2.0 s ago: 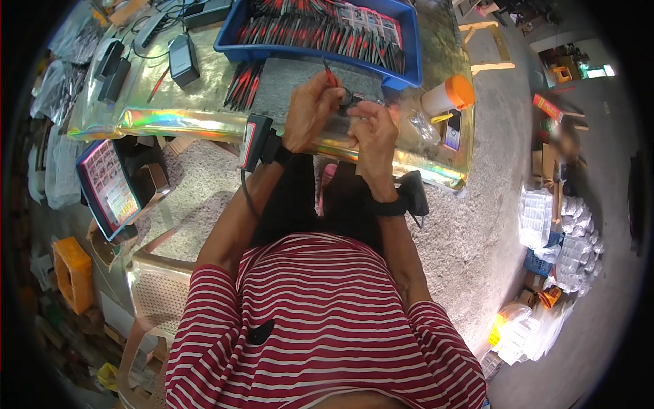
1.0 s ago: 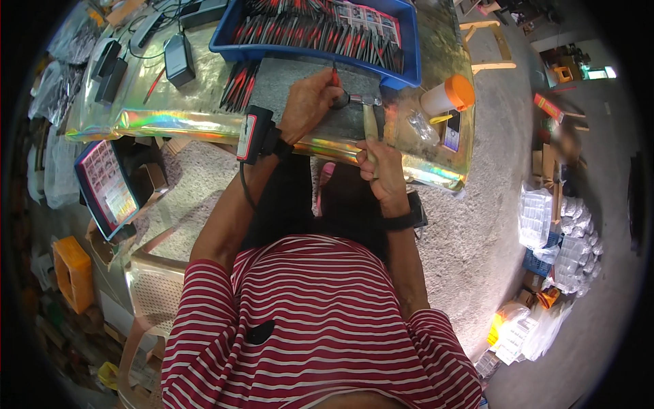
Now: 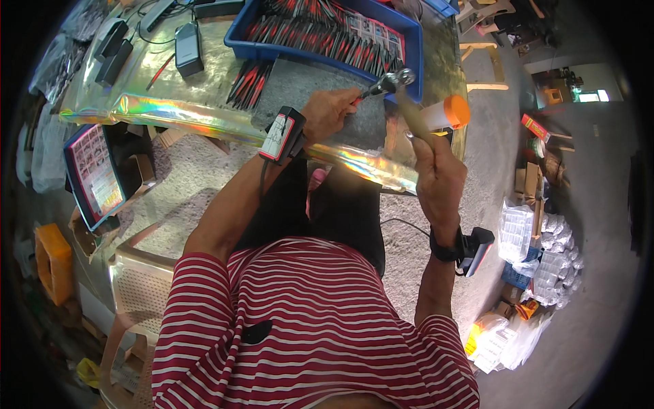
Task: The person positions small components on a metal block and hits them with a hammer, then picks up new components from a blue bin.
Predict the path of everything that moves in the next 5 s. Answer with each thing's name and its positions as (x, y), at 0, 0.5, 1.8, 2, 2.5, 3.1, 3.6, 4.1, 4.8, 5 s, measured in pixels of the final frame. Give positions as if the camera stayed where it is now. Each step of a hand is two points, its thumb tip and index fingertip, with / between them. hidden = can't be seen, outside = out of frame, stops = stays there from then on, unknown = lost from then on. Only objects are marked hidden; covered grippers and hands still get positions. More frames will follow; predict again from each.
wooden-handled hammer: (408, 109) (424, 103) (375, 133) (369, 135) stops
red and black tweezers: (357, 101) (358, 102) (321, 35) (307, 33) hidden hidden hidden hidden hidden hidden
left hand: (352, 106)/(353, 102) (355, 106)/(351, 101) (320, 38)/(318, 27) (307, 35)/(302, 30) (310, 43)/(305, 37) (242, 56)/(241, 42) (230, 89)/(233, 83) (242, 79)/(234, 75) (233, 79)/(233, 76) (240, 73)/(236, 75)
right hand: (418, 143)/(419, 139) (427, 139)/(431, 137) (370, 149)/(355, 163) (361, 150)/(358, 166) (403, 140)/(400, 141) (402, 136)/(401, 133) (401, 130)/(407, 134) (403, 129)/(410, 137) (404, 132)/(403, 132) (404, 133)/(402, 132)

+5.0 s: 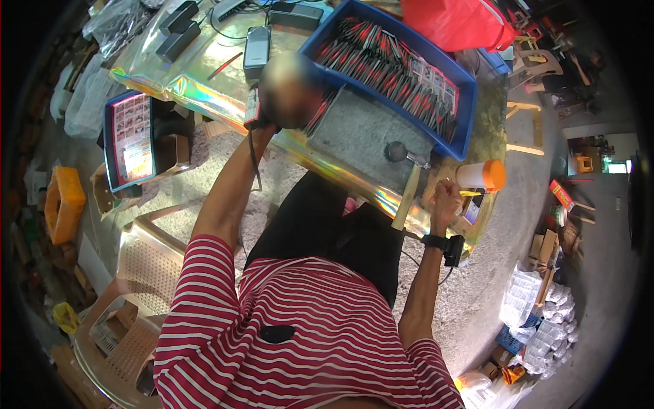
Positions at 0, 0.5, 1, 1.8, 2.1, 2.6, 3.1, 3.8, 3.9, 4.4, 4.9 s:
red and black tweezers: hidden hidden hidden (283, 90) (272, 76) (371, 131) (382, 148) stops
left hand: (302, 90)/(297, 90) (301, 86)/(298, 85) (292, 94)/(285, 88) (276, 93)/(270, 90) (285, 81)/(276, 81) (381, 136)/(386, 134) (389, 147)/(395, 156) (386, 151)/(391, 160) stops
right hand: (440, 184)/(438, 183) (444, 185)/(442, 184) (435, 181)/(435, 178) (418, 176)/(417, 176) (416, 174)/(416, 172) (417, 178)/(414, 169) (412, 182)/(414, 166) (407, 185)/(410, 167) (405, 186)/(408, 168) (400, 187)/(403, 169) (395, 189)/(400, 170)

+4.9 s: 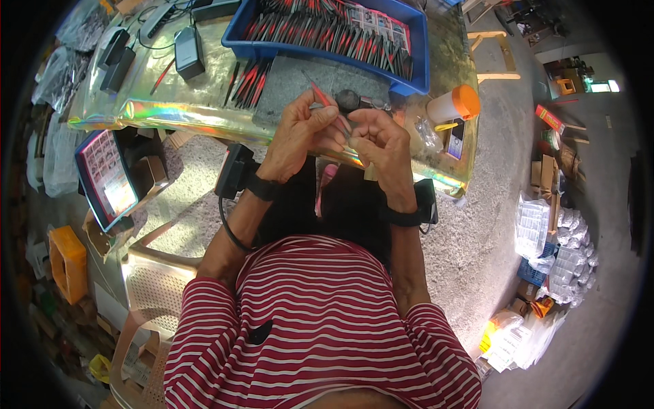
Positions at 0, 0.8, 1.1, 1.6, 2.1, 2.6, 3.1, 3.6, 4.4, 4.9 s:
wooden-handled hammer: (372, 131) (372, 131) (372, 131) (372, 131) (372, 131) (375, 129) (376, 129) (381, 129) (409, 102) (430, 94)
red and black tweezers: (327, 103) (324, 105) (324, 103) (336, 86) (341, 79) (340, 78) (340, 79) (349, 83) (362, 91) (361, 93)
left hand: (333, 107)/(336, 107) (334, 114)/(335, 114) (340, 115)/(337, 114) (345, 98)/(343, 97) (346, 87)/(346, 88) (347, 88)/(347, 87) (346, 88)/(346, 87) (351, 92)/(350, 91) (352, 101)/(357, 93) (355, 98)/(356, 92)
right hand: (354, 140)/(354, 119) (355, 138)/(357, 119) (351, 137)/(355, 122) (354, 120)/(356, 108) (388, 149)/(387, 146) (369, 147)/(360, 150) (373, 145)/(363, 152) (382, 140)/(373, 150) (417, 135)/(426, 132) (434, 130)/(435, 131)

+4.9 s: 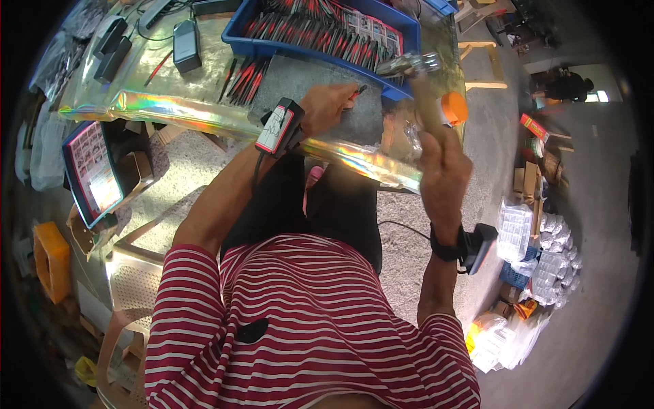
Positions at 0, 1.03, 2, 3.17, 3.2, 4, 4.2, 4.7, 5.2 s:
wooden-handled hammer: (425, 99) (366, 134) stops
red and black tweezers: (355, 96) (332, 34) hidden hidden hidden hidden hidden hidden hidden
red and black tweezers: (227, 81) hidden hidden (204, 75) (204, 75) (205, 78) (206, 79) (199, 83) (192, 79)
left hand: (348, 100)/(350, 94) (333, 42)/(328, 37) (227, 50)/(225, 46) (209, 87)/(207, 82) (210, 87)/(207, 82) (210, 87)/(206, 85) (212, 87)/(207, 85) (207, 86)/(206, 86) (199, 80)/(198, 81)
right hand: (426, 132)/(427, 134) (366, 143)/(351, 155) (372, 144)/(363, 159) (410, 130)/(408, 128) (410, 129)/(408, 126) (398, 126)/(400, 129) (397, 131)/(400, 130) (400, 131)/(401, 134) (398, 135)/(402, 137)

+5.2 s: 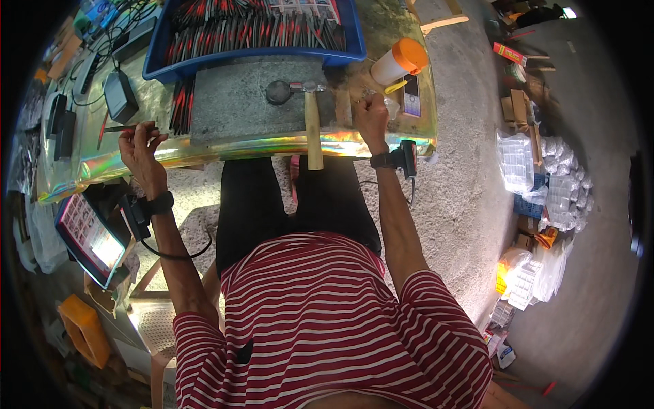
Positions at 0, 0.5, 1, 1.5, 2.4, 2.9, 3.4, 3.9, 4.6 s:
wooden-handled hammer: (312, 116) (312, 116) (312, 116) (312, 116) (312, 116) (312, 116) (312, 116) (315, 115) (341, 81)
red and black tweezers: (131, 129) (215, 98) (263, 101) (266, 109) (251, 112) (260, 77) (269, 72) (271, 72) (287, 76)
left hand: (138, 125)/(140, 125) (229, 103)/(232, 96) (273, 99)/(283, 101) (274, 104)/(291, 106) (275, 113)/(277, 110) (276, 84)/(272, 81) (278, 79)/(277, 78) (281, 79)/(280, 76) (283, 90)/(284, 82)
right hand: (363, 101)/(367, 102) (367, 103)/(367, 99) (333, 103)/(330, 105) (317, 113)/(315, 113) (307, 118)/(309, 118) (298, 110)/(290, 98) (323, 137)/(322, 145) (321, 127)/(307, 134) (354, 105)/(348, 120)

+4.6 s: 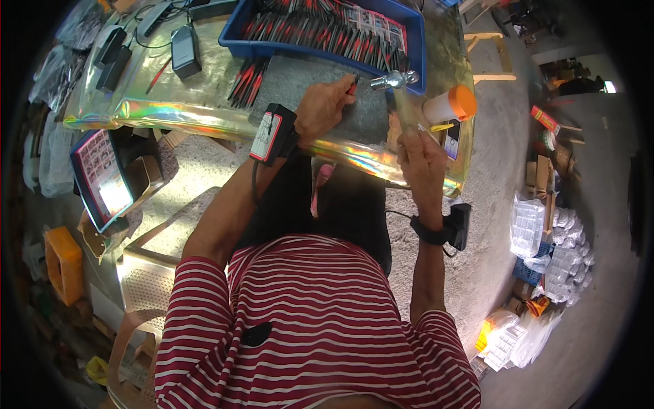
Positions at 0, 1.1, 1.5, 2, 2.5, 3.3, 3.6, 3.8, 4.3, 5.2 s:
wooden-handled hammer: (404, 107) (461, 89) (412, 102) (370, 129) (365, 133) stops
red and black tweezers: (353, 89) (357, 93) (357, 93) (324, 28) hidden hidden hidden hidden hidden hidden
left hand: (345, 100)/(349, 93) (351, 99)/(352, 92) (350, 101)/(356, 91) (324, 39)/(320, 35) (288, 30)/(284, 30) (213, 100)/(214, 90) (227, 104)/(229, 95) (227, 102)/(229, 93) (241, 89)/(237, 84) (271, 96)/(271, 89)
right hand: (409, 132)/(399, 144) (458, 135)/(454, 129) (407, 131)/(412, 136) (374, 138)/(360, 150) (368, 145)/(358, 161) (410, 132)/(408, 132) (409, 130)/(413, 134) (405, 130)/(412, 132) (413, 127)/(414, 140) (390, 121)/(387, 114)

